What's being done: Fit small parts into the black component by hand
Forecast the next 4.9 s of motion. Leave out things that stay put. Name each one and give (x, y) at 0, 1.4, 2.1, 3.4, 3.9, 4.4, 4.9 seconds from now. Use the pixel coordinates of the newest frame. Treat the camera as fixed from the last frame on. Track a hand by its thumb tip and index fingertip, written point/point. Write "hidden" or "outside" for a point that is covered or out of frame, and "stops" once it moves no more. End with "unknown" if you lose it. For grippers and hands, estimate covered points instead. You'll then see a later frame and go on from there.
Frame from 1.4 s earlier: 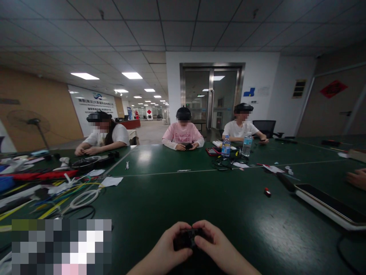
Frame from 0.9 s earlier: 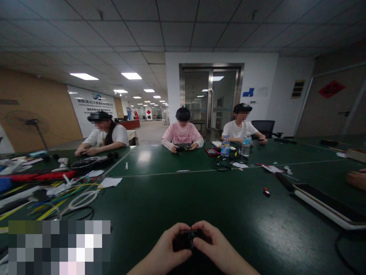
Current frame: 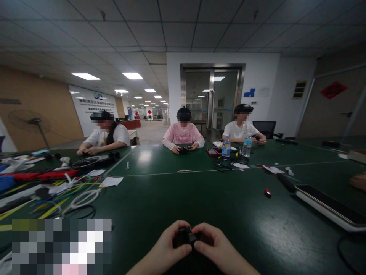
left hand: (191, 249)/(192, 230) (189, 252)/(192, 231) (189, 253)/(194, 233) (193, 245)/(195, 237) (193, 258)/(194, 229) (190, 250)/(193, 229) (191, 251)/(194, 230)
right hand: (194, 244)/(190, 234) (193, 245)/(190, 236) (194, 249)/(190, 237) (193, 254)/(188, 240) (196, 245)/(190, 233) stops

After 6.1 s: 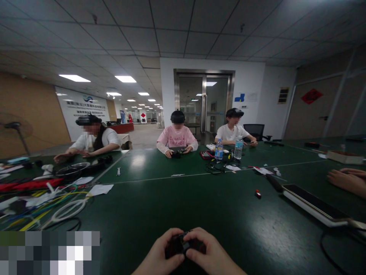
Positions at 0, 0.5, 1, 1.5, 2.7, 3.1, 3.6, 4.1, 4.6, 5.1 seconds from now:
black plastic component: (175, 246) (175, 247) (175, 247) (175, 247) (178, 245) (179, 246) (181, 243) (176, 247) (177, 249) (184, 252)
small black and silver part: (186, 245) (186, 247) (186, 247) (185, 247) (220, 203) (207, 213) (194, 232) (185, 244) (187, 248) (189, 251)
left hand: (184, 259)/(186, 237) (181, 262)/(186, 239) (181, 260)/(186, 239) (181, 261)/(187, 237) (181, 263)/(186, 238) (182, 263)/(187, 240) (183, 264)/(187, 237) (184, 260)/(187, 235) (183, 261)/(188, 238) (183, 266)/(190, 244)
right hand: (188, 255)/(183, 243) (188, 259)/(182, 244) (189, 259)/(182, 244) (188, 259)/(181, 246) (222, 206)/(220, 197) (208, 216)/(206, 208) (193, 235)/(190, 225) (187, 251)/(184, 242) (189, 256)/(185, 240) (192, 267)/(184, 243)

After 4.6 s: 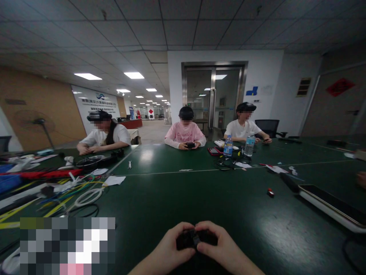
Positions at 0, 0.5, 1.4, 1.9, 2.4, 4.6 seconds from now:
black plastic component: (186, 240) (193, 243) (193, 235) (193, 234) (194, 238) (192, 235)
left hand: (193, 251)/(197, 230) (193, 256)/(199, 236) (194, 246)/(197, 235) (194, 244)/(196, 234) (193, 246)/(195, 235) (195, 251)/(197, 230)
right hand: (199, 248)/(195, 232) (202, 258)/(193, 234) (200, 239)/(197, 225) (199, 240)/(197, 228) (201, 245)/(195, 234) unknown

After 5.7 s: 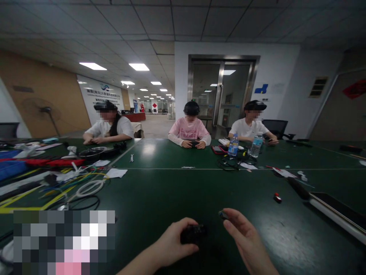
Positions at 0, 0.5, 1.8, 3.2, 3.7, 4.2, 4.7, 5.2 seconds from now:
small black and silver part: (222, 215) (199, 240) stops
left hand: (196, 253)/(199, 229) (196, 253)/(200, 231) (196, 251)/(197, 235) (198, 253)/(198, 230) (199, 253)/(199, 231) (198, 254)/(198, 233) (196, 255)/(198, 219) (198, 255)/(201, 230)
right hand: (223, 220)/(220, 211) (203, 245)/(198, 238) (203, 247)/(194, 241) (205, 244)/(200, 227) (204, 245)/(200, 236) stops

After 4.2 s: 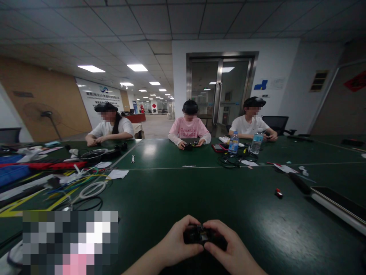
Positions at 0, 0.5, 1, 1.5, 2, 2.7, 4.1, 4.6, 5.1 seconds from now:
small black and silver part: (204, 236) (204, 236) (203, 236) (203, 237) (203, 236) (203, 237) (204, 237) (216, 221) (230, 213)
left hand: (201, 251)/(201, 230) (200, 252)/(201, 217) (202, 252)/(204, 228) stops
right hand: (208, 245)/(201, 229) (207, 244)/(201, 231) (208, 243)/(201, 232) (207, 244)/(201, 232) (207, 244)/(201, 233) (207, 245)/(201, 235) (207, 242)/(201, 232) (217, 225)/(213, 214) (229, 215)/(226, 208)

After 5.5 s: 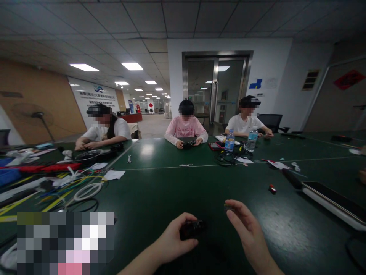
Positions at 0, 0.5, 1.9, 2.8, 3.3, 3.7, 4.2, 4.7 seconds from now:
small black and silver part: (227, 207) (199, 232) stops
right hand: (226, 210)/(223, 204) (203, 236)/(198, 229) (204, 238)/(199, 234) (204, 238)/(202, 236) (205, 240)/(199, 230) (204, 239)/(196, 230) stops

